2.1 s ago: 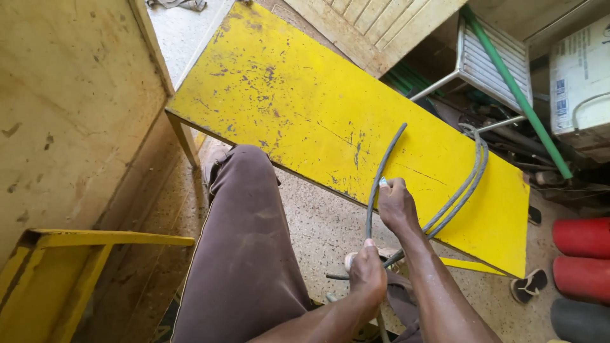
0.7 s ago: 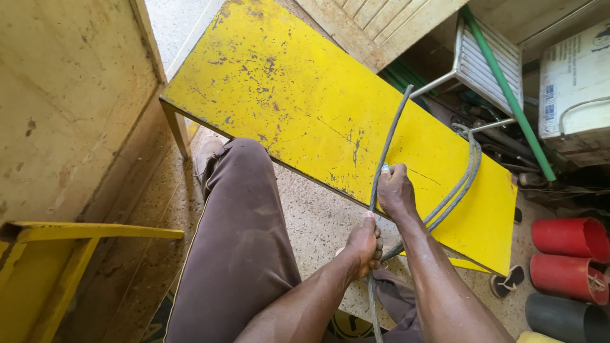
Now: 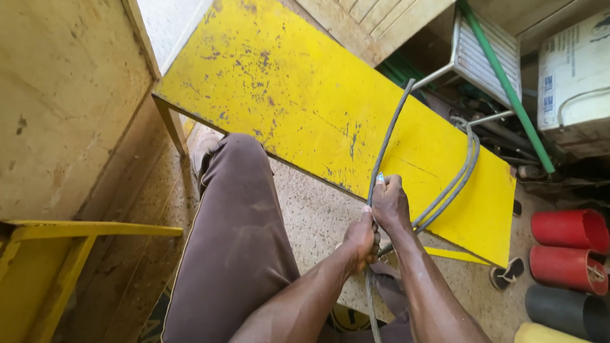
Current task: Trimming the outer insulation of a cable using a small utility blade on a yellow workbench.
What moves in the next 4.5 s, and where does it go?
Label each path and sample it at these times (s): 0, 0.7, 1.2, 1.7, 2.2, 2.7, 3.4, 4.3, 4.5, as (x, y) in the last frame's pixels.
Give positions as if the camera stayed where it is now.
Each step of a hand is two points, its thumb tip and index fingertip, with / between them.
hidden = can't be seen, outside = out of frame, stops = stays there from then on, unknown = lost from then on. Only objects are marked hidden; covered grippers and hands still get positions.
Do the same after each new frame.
long grey cable: (371, 195) (370, 196) (374, 186) (370, 187) (373, 181) stops
small blue and white utility blade: (380, 178) (377, 197) (380, 186) (383, 147) (384, 145) (382, 156) (379, 173) (377, 193) (376, 200)
left hand: (364, 209)/(374, 231) (365, 206)/(368, 230) (367, 193)/(373, 218) (362, 215)/(378, 238) (371, 208)/(377, 226) (371, 209)/(377, 225) (370, 207)/(374, 222) (371, 209)/(376, 221) (372, 211)/(380, 224)
right hand: (382, 183)/(382, 185) (377, 199)/(377, 201) (379, 186)/(380, 188) (385, 148)/(385, 155) (385, 149)/(386, 150) (384, 159)/(385, 160) (381, 179)/(382, 179) (379, 195)/(379, 197) (376, 206)/(377, 208)

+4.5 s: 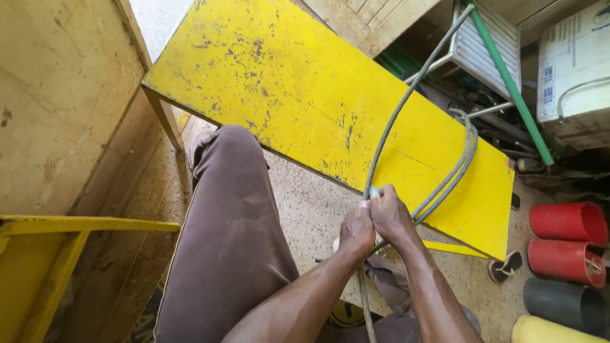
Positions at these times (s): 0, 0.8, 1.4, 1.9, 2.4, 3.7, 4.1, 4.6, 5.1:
long grey cable: (371, 174) (368, 165) (370, 164) (372, 163) (371, 163) (370, 153) (374, 154) (371, 152) (370, 147)
small blue and white utility blade: (374, 191) (376, 170) (378, 166) (376, 167) (374, 174) (375, 155) (380, 153) (377, 153) (374, 156)
left hand: (368, 202)/(377, 216) (360, 191)/(373, 210) (365, 190)/(375, 211) (367, 188)/(378, 207) (366, 189)/(375, 203) (369, 194)/(378, 211) (360, 216)/(369, 238) (362, 214)/(372, 228) (365, 214)/(378, 231)
right hand: (373, 198)/(374, 200) (378, 176)/(374, 177) (382, 170)/(378, 172) (378, 170)/(377, 172) (375, 180)/(376, 182) (379, 161)/(380, 164) (381, 154)/(380, 163) (377, 156)/(379, 161) (375, 159)/(377, 163)

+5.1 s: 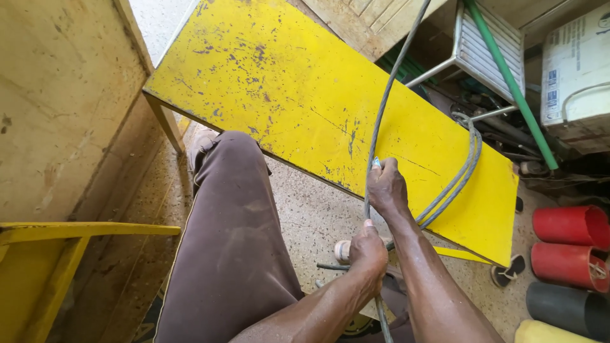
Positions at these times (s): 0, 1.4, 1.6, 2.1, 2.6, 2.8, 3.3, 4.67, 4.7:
long grey cable: (372, 154) (374, 156) (375, 158) (376, 158) (378, 156) (378, 157) (379, 140) (373, 133) (373, 134)
small blue and white utility blade: (376, 163) (373, 192) (374, 195) (373, 200) (370, 207) (371, 209) (375, 180) (375, 152) (375, 153)
left hand: (366, 223)/(380, 240) (364, 224)/(370, 234) (363, 224)/(369, 235) (362, 223)/(372, 233) (368, 226)/(376, 239) (368, 224)/(375, 239) (362, 196)/(374, 212) (362, 205)/(378, 229) (362, 206)/(378, 229)
right hand: (377, 166)/(379, 170) (374, 193)/(377, 199) (373, 196)/(376, 205) (373, 201)/(375, 209) (372, 214)/(372, 216) (371, 216)/(372, 218) (375, 183)/(377, 187) (376, 152)/(378, 161) (376, 153)/(378, 161)

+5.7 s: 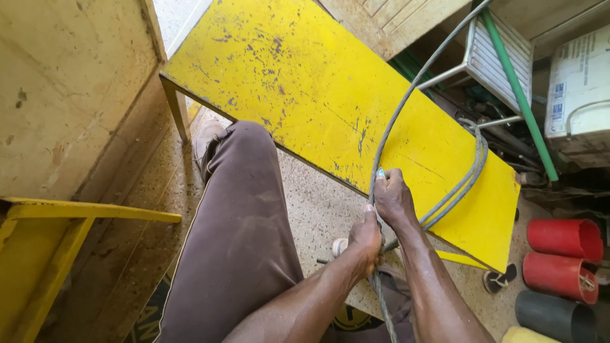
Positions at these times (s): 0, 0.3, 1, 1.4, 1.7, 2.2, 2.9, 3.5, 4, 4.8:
long grey cable: (385, 138) (385, 139) (385, 142) (389, 142) (391, 131) (390, 127) (378, 108) (387, 109) (385, 112) (388, 117)
small blue and white utility blade: (380, 174) (379, 182) (376, 199) (379, 203) (384, 183) (383, 174) (378, 145) (380, 154) (377, 171) (379, 181)
left hand: (367, 209)/(380, 233) (368, 211)/(379, 233) (366, 209)/(380, 231) (368, 209)/(380, 232) (371, 190)/(384, 214) (372, 225)/(385, 245) (373, 199)/(381, 223) (372, 201)/(381, 216) (376, 201)/(384, 218) (367, 200)/(381, 223)
right hand: (381, 178)/(381, 180) (379, 188)/(379, 189) (377, 204)/(376, 205) (379, 208)/(379, 211) (381, 187)/(383, 190) (384, 176)/(385, 182) (379, 149)/(379, 152) (381, 158)/(381, 160) (378, 175)/(377, 177) (379, 187)/(380, 190)

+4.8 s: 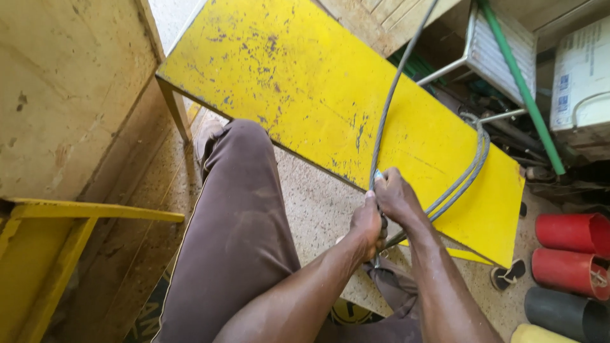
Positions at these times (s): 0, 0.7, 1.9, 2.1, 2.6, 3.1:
long grey cable: (387, 110) (390, 107) (393, 109) (390, 110) (390, 98) (390, 102)
small blue and white utility blade: (378, 175) (379, 175) (377, 194) (377, 198) (382, 188) (382, 186)
left hand: (367, 194)/(381, 217) (366, 208)/(382, 223) (369, 206)/(380, 223) (369, 206)/(382, 224) (372, 198)/(385, 220) (371, 195)/(384, 216)
right hand: (378, 180)/(380, 184) (379, 179)/(381, 181) (377, 200)/(377, 203) (377, 202)/(377, 206) (379, 192)/(380, 195) (383, 190)/(382, 194)

